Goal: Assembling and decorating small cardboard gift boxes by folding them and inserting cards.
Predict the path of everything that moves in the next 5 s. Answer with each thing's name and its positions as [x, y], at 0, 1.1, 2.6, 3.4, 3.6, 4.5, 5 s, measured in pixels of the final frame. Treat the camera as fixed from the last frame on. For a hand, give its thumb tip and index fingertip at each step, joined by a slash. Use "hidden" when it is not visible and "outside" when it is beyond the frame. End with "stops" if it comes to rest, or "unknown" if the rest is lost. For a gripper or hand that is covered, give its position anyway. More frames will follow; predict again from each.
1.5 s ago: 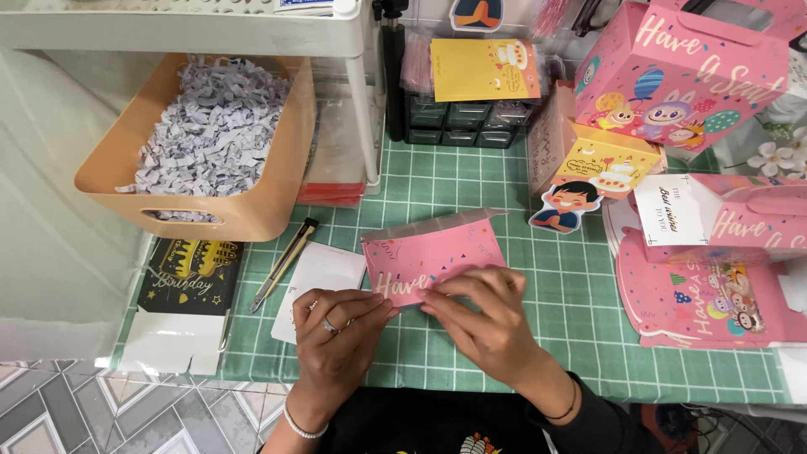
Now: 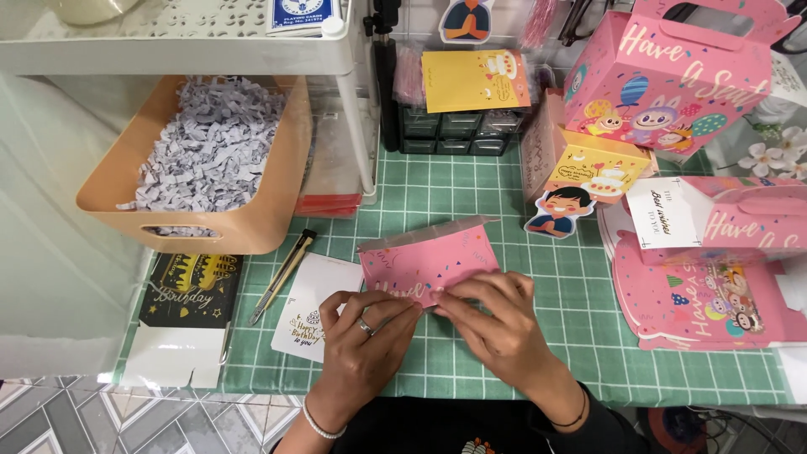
left hand: [413, 307]/[419, 310] [440, 299]/[436, 301] [444, 299]/[457, 294] [399, 311]/[410, 312] [399, 316]/[399, 317] [386, 300]/[364, 275] [386, 291]/[368, 257]
right hand: [441, 306]/[434, 295] [474, 299]/[457, 293] [500, 288]/[504, 275] [494, 294]/[490, 287] [491, 293]/[489, 288] [447, 306]/[443, 302] [456, 307]/[487, 253]

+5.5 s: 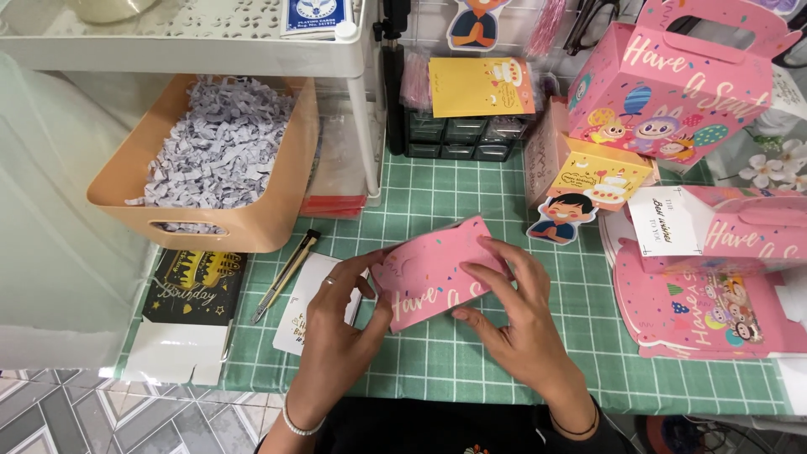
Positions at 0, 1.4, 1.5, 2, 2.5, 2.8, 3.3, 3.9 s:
pink cardboard gift box: [438, 274] [441, 270] [440, 271] [449, 277] [465, 281] [474, 281] [463, 278] [465, 275]
left hand: [385, 294]/[382, 256] [396, 321]/[402, 312] [401, 331]/[410, 325] [454, 365]/[469, 347] [457, 326]/[419, 298] [450, 287]/[453, 261] [412, 260]/[430, 236] [447, 288]/[433, 258]
right hand: [455, 313]/[463, 266] [453, 308]/[511, 262] [458, 304]/[504, 274] [509, 290]/[503, 275] [514, 300]/[524, 272] [515, 299]/[531, 259] [513, 284]/[501, 258] [495, 275]/[502, 262]

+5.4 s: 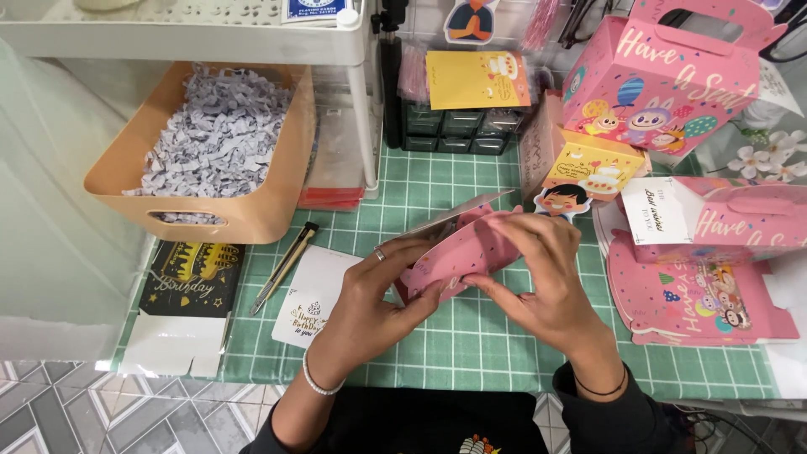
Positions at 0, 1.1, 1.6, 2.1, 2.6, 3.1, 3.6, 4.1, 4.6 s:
left hand: [437, 284]/[438, 253] [440, 289]/[445, 252] [445, 282]/[451, 243] [449, 277]/[454, 259] [447, 279]/[451, 264] [453, 279]/[451, 282] [449, 279]/[454, 278] stops
right hand: [469, 273]/[491, 223] [468, 279]/[477, 236] [474, 274]/[479, 233] [481, 269]/[482, 222] [482, 272]/[483, 213] [485, 270]/[486, 212] [487, 270]/[487, 218] [491, 264]/[492, 207] [498, 274]/[512, 201]

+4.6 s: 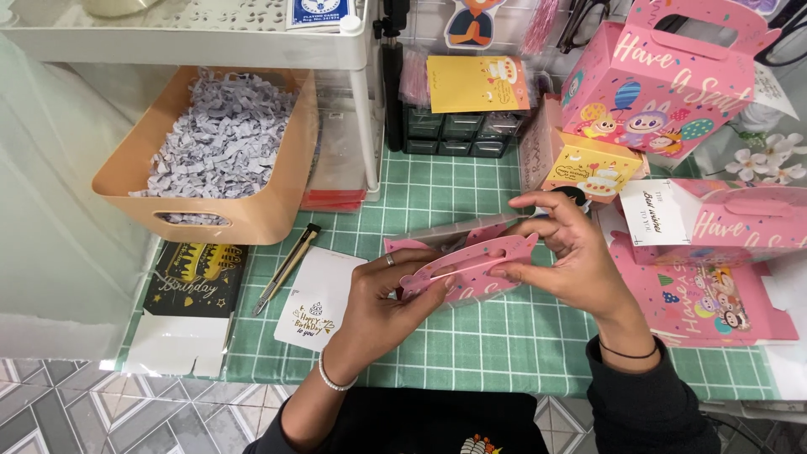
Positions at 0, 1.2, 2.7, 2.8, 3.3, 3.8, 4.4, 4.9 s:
left hand: [446, 279]/[452, 276] [449, 281]/[453, 275] [395, 223]/[418, 213] [391, 222]/[419, 210] [426, 239]/[430, 214] [429, 231]/[432, 228] [440, 231]/[441, 223] [446, 246]/[442, 223]
right hand: [497, 273]/[511, 201] [491, 278]/[515, 207] [541, 217]/[525, 209] [551, 208]/[533, 194] [527, 225]/[529, 186] [494, 239]/[493, 212] [475, 225]/[477, 220] [471, 227]/[474, 224]

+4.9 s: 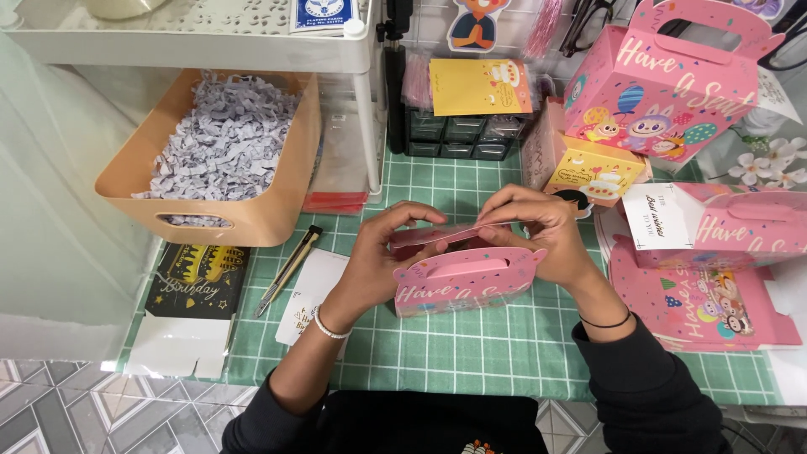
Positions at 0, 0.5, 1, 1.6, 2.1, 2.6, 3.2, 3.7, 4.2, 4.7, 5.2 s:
left hand: [449, 249]/[445, 226] [447, 253]/[446, 224] [443, 244]/[446, 223] [442, 243]/[449, 232] [438, 235]/[448, 224] [431, 257]/[448, 242] [431, 303]/[446, 236] [436, 301]/[448, 242] [439, 305]/[451, 240] [411, 296]/[447, 237] [431, 278]/[441, 255]
right hand: [474, 230]/[476, 227] [471, 244]/[465, 228] [475, 234]/[468, 222] [471, 235]/[467, 228] [520, 232]/[511, 196] [493, 285]/[528, 222] [495, 278]/[537, 236] [496, 273]/[541, 239] [497, 275]/[542, 244] [497, 275]/[548, 237] [487, 279]/[527, 249]

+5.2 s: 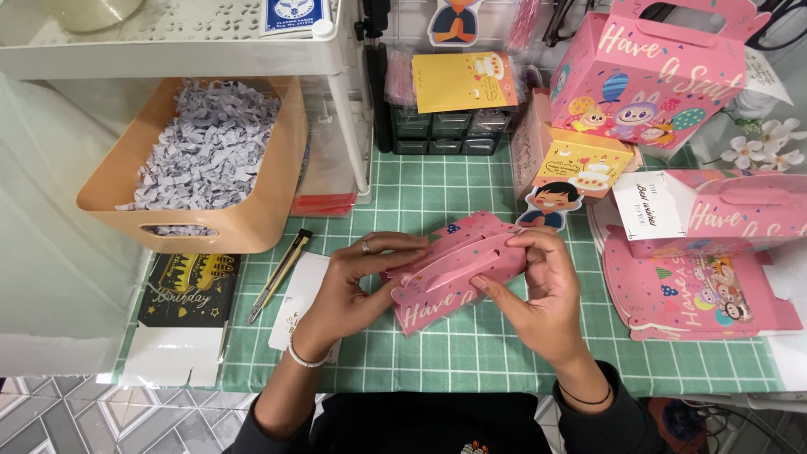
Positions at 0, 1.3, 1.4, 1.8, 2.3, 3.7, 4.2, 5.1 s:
left hand: [417, 280]/[426, 257] [422, 297]/[432, 261] [427, 287]/[433, 266] [420, 278]/[430, 259] [423, 285]/[432, 265] [413, 288]/[405, 274] [406, 291]/[420, 286] [435, 297]/[432, 265]
right hand: [476, 279]/[514, 247] [468, 272]/[510, 210] [474, 273]/[516, 210] [476, 271]/[508, 217] [480, 254]/[490, 243] [498, 245]/[494, 241] [515, 242]/[491, 247] [494, 243]/[489, 245]

